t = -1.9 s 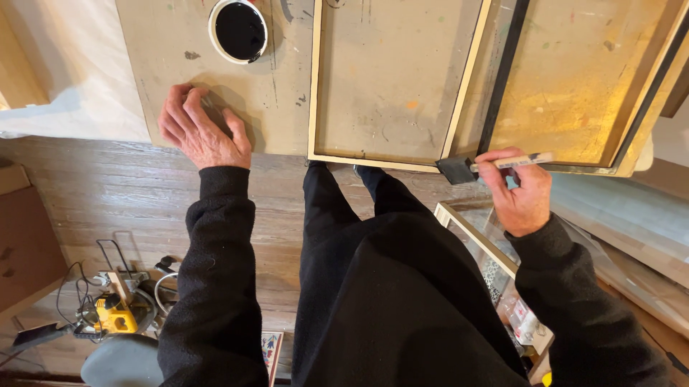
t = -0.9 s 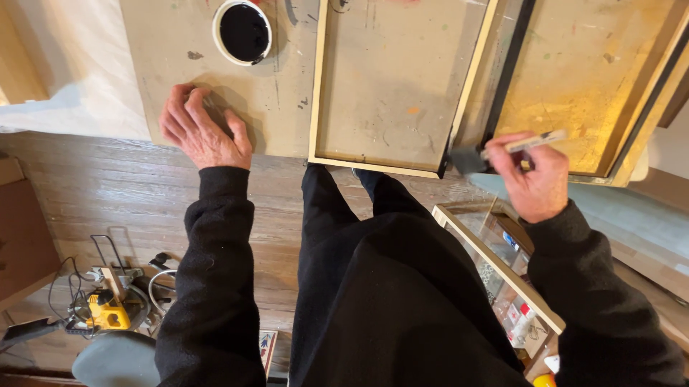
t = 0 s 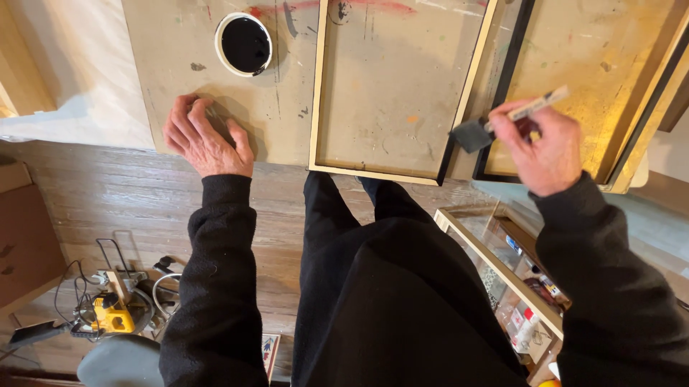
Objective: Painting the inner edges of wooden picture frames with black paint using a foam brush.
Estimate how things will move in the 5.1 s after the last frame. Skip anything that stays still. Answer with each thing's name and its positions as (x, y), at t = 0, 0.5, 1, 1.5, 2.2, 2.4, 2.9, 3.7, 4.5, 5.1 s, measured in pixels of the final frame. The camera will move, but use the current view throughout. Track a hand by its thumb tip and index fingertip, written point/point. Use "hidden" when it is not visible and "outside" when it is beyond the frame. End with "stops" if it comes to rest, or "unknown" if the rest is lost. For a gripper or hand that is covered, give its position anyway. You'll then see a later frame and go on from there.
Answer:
black foam brush with wooden handle: (506, 118) (589, 25) (572, 7) (595, 5) (547, 11) (549, 38) (539, 35) (536, 72) (501, 123) (493, 147)
right hand: (500, 116)/(499, 117) (579, 21)/(582, 25) (565, 9)/outside (593, 2)/outside (550, 9)/outside (541, 32)/(541, 26) (538, 43)/(538, 26) (528, 78)/(530, 65) (496, 119)/(497, 107) (483, 156)/(483, 143)

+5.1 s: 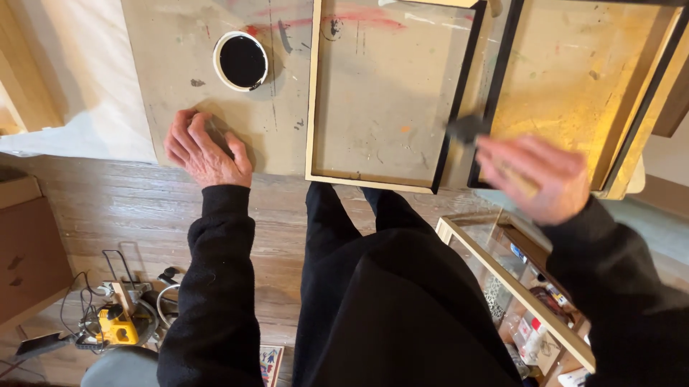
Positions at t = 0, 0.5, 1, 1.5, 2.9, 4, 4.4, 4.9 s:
black foam brush with wooden handle: (492, 156) (491, 173) (481, 194) (482, 243) (442, 216) (405, 215) (401, 215) (440, 212)
left hand: (230, 135)/(207, 113) (231, 133)/(207, 111) (229, 132)/(203, 110) (225, 133)/(200, 110) (202, 156)/(205, 114) stops
right hand: (482, 165)/(482, 152) (480, 183)/(475, 169) (472, 203)/(472, 182) (473, 245)/(475, 227) (434, 219)/(449, 211) (401, 217)/(418, 205) (393, 217)/(411, 207) (429, 207)/(444, 200)

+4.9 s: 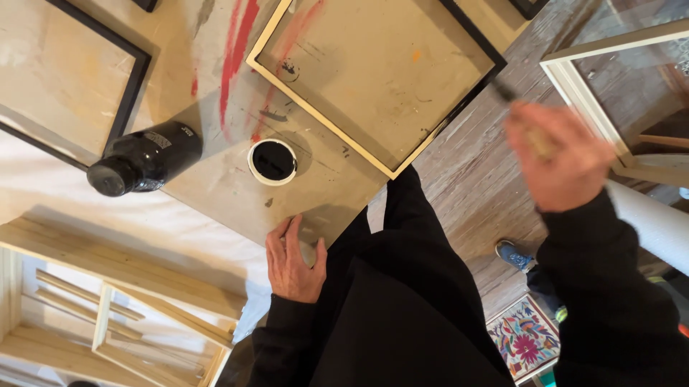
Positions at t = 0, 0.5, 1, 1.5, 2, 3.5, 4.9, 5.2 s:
black foam brush with wooden handle: (523, 117) (519, 118) (521, 113) (495, 140) (493, 134) (461, 192) (461, 188) (457, 192)
right hand: (509, 122)/(517, 105) (506, 124)/(517, 103) (509, 119)/(518, 105) (479, 142)/(482, 126) (487, 136)/(486, 131) (452, 187)/(459, 182) (452, 189)/(461, 179) (445, 192)/(455, 183)

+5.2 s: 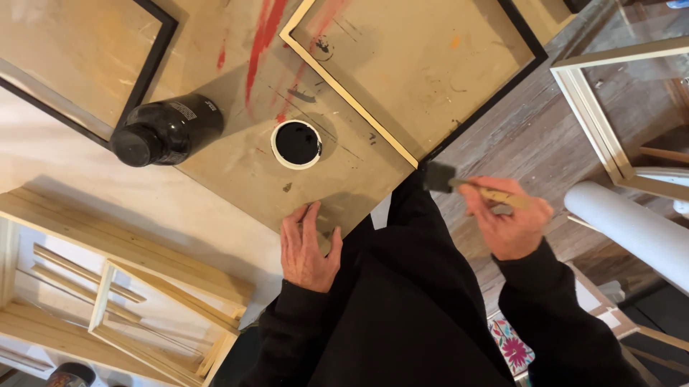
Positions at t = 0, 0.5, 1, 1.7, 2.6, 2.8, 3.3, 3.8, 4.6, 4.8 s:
black foam brush with wooden handle: (477, 190) (514, 162) (553, 129) (649, 42) (306, 133) (324, 115) (409, 107) (373, 158) (370, 167) (357, 107)
left hand: (336, 230)/(316, 201) (338, 228)/(318, 200) (340, 227)/(317, 199) (336, 225)/(312, 202) (347, 219)/(317, 196) (349, 216)/(320, 196) (349, 201)/(311, 197) (361, 192)/(320, 198) stops
right hand: (465, 190)/(475, 181) (510, 161)/(519, 153) (553, 126)/(556, 123) (660, 32)/(648, 42) (299, 138)/(304, 127) (319, 117)/(327, 110) (404, 106)/(399, 102) (380, 167)/(371, 155) (372, 172)/(363, 163) (357, 114)/(350, 106)

